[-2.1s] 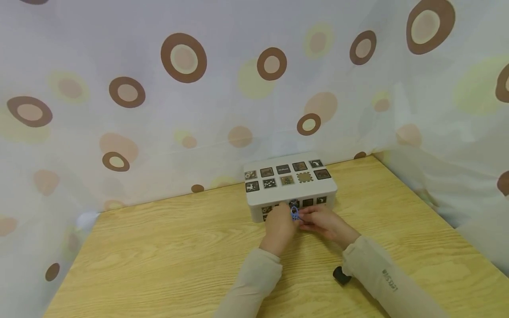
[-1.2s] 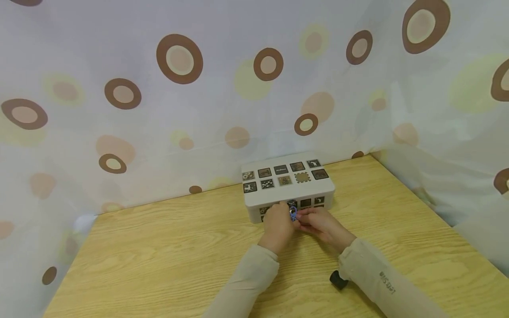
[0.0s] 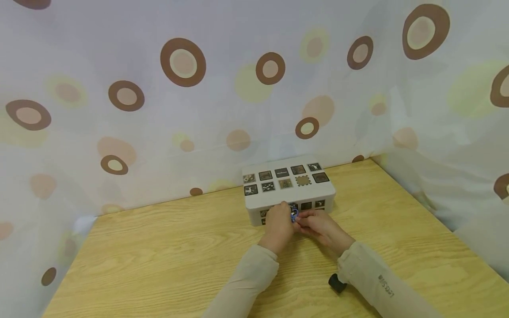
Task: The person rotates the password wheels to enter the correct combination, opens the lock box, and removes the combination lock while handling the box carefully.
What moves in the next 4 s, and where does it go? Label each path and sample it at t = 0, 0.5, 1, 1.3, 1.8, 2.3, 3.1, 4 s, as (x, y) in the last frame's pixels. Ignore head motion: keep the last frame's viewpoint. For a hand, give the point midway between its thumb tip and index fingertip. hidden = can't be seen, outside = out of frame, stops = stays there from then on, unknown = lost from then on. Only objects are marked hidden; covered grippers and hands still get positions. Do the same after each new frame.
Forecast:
small blue combination padlock: (293, 216) (295, 217) (297, 220) (297, 219) (291, 223) (282, 232) (253, 236) (226, 235)
left hand: (297, 219) (297, 218) (297, 219) (297, 219) (291, 222) (283, 228) (254, 234) (229, 233)
right hand: (299, 217) (301, 218) (302, 220) (303, 220) (299, 223) (289, 225) (263, 230) (236, 233)

